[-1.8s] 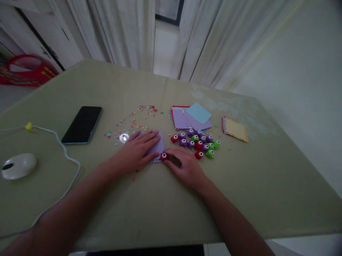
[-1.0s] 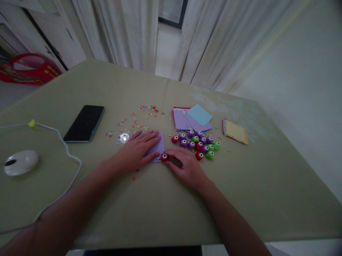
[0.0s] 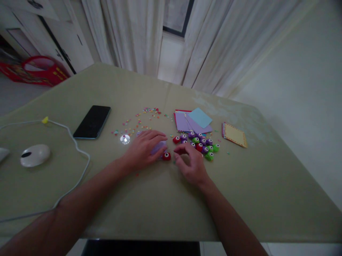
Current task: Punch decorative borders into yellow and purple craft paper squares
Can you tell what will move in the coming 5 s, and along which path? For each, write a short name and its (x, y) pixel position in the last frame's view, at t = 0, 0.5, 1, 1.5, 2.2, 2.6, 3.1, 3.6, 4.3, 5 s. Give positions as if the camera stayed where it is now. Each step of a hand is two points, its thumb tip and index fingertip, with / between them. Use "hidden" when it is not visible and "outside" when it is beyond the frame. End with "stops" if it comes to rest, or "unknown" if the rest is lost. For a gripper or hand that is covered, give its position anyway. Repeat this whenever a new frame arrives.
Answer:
red craft punch: (167, 156) (165, 157) (166, 156) (166, 156) (164, 154) (163, 153) (162, 154) (170, 153) (181, 150) (184, 148)
left hand: (166, 148)/(168, 141) (166, 159)/(167, 154) (165, 159)/(165, 155) (163, 150)/(167, 152) (167, 159)/(170, 156) (169, 159)/(170, 158) (168, 158)/(169, 158) (168, 153)/(170, 151) (153, 138)/(152, 130) (156, 138)/(150, 126)
right hand: (175, 155)/(176, 154) (165, 135)/(172, 154) (165, 140)/(170, 158) (166, 152)/(176, 156) (165, 157)/(172, 156) (169, 159)/(172, 159) (169, 159)/(172, 160) (165, 157)/(170, 159) (176, 150)/(174, 150) (179, 145)/(179, 141)

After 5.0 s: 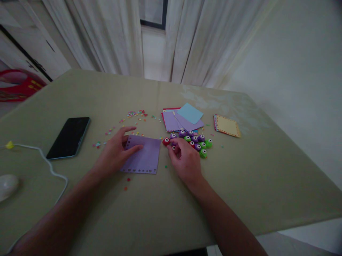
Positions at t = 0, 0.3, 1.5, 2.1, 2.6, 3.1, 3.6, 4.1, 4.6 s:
purple paper square with punched border: (142, 155) (142, 157) (129, 190) stops
red craft punch: (175, 149) (172, 151) (191, 154) hidden hidden hidden hidden hidden hidden
bunch of colorful craft punches: (189, 141) (189, 141) (188, 143) (166, 151) (137, 129) (136, 129) (135, 123) (131, 129) (131, 129)
left hand: (142, 144)/(135, 131) (143, 146)/(137, 145) (185, 162)/(185, 132) (166, 162)/(166, 136) (144, 139)/(140, 118) (145, 137)/(127, 111) (156, 148)/(151, 131) (192, 172)/(194, 172) (241, 254)/(221, 231)
right hand: (169, 147)/(168, 143) (167, 148)/(165, 144) (186, 149)/(186, 131) (156, 158)/(161, 136) (129, 133)/(135, 120) (139, 118)/(141, 114) (138, 118)/(144, 119) (137, 118)/(146, 121) (143, 116)/(150, 122)

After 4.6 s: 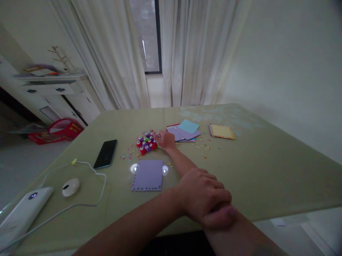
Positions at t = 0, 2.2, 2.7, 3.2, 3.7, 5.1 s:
purple paper square with punched border: (149, 175) (149, 175) (149, 175) (149, 175) (151, 173) (159, 162)
green craft punch: hidden hidden hidden hidden (160, 143) (176, 158)
left hand: (230, 211)/(217, 202) (187, 156)/(181, 151) (176, 148)/(179, 141) (170, 148)/(172, 150) (155, 169)/(155, 164) (164, 174)/(163, 157)

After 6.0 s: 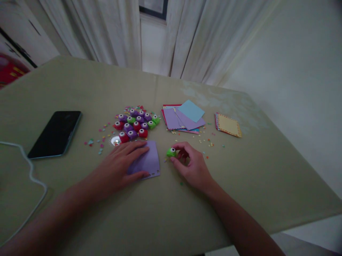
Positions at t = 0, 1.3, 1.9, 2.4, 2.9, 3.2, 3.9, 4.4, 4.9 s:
green craft punch: (172, 152) (164, 162) (162, 163) stops
right hand: (171, 158)/(172, 149) (164, 167)/(162, 160) (163, 167)/(161, 159) (167, 167)/(161, 160) stops

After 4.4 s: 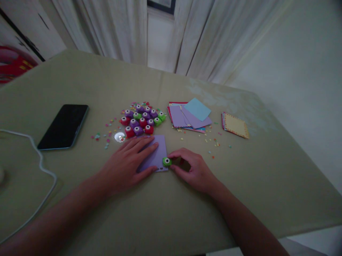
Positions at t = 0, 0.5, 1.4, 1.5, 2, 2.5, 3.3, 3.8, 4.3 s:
green craft punch: (167, 162) (167, 162) (169, 164) (170, 163) (169, 165) (169, 164) (168, 163) (171, 158) (186, 144)
left hand: (155, 167)/(159, 144) (155, 166)/(159, 144) (155, 167)/(171, 159) (156, 167)/(171, 160) (156, 166)/(167, 160) (151, 164)/(167, 159) (151, 165)/(168, 159) (153, 163)/(161, 147) (156, 170)/(162, 150)
right hand: (172, 165)/(167, 160) (172, 166)/(167, 160) (171, 158)/(168, 151) (172, 157)/(169, 151) (166, 160)/(167, 155) (163, 165)/(177, 155) (167, 157)/(178, 155) (168, 162)/(167, 156) (176, 142)/(174, 135)

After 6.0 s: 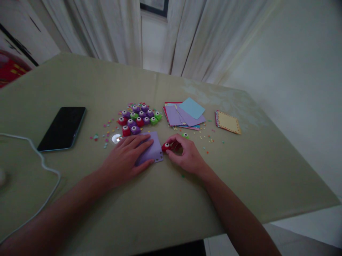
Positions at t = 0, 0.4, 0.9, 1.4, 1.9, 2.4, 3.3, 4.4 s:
red craft punch: (167, 147) (163, 149) (161, 149) (161, 149) (161, 150) stops
left hand: (152, 159)/(154, 140) (152, 159)/(154, 140) (152, 162)/(155, 142) (152, 162)/(156, 142) (151, 163)/(156, 143) (151, 163)/(156, 142) (140, 156)/(160, 152) (142, 151)/(162, 151)
right hand: (166, 151)/(166, 146) (165, 153)/(163, 147) (162, 152)/(160, 148) (165, 153)/(161, 148) (165, 154)/(161, 149) (164, 153)/(162, 148) (155, 152)/(158, 147) (156, 150)/(162, 147)

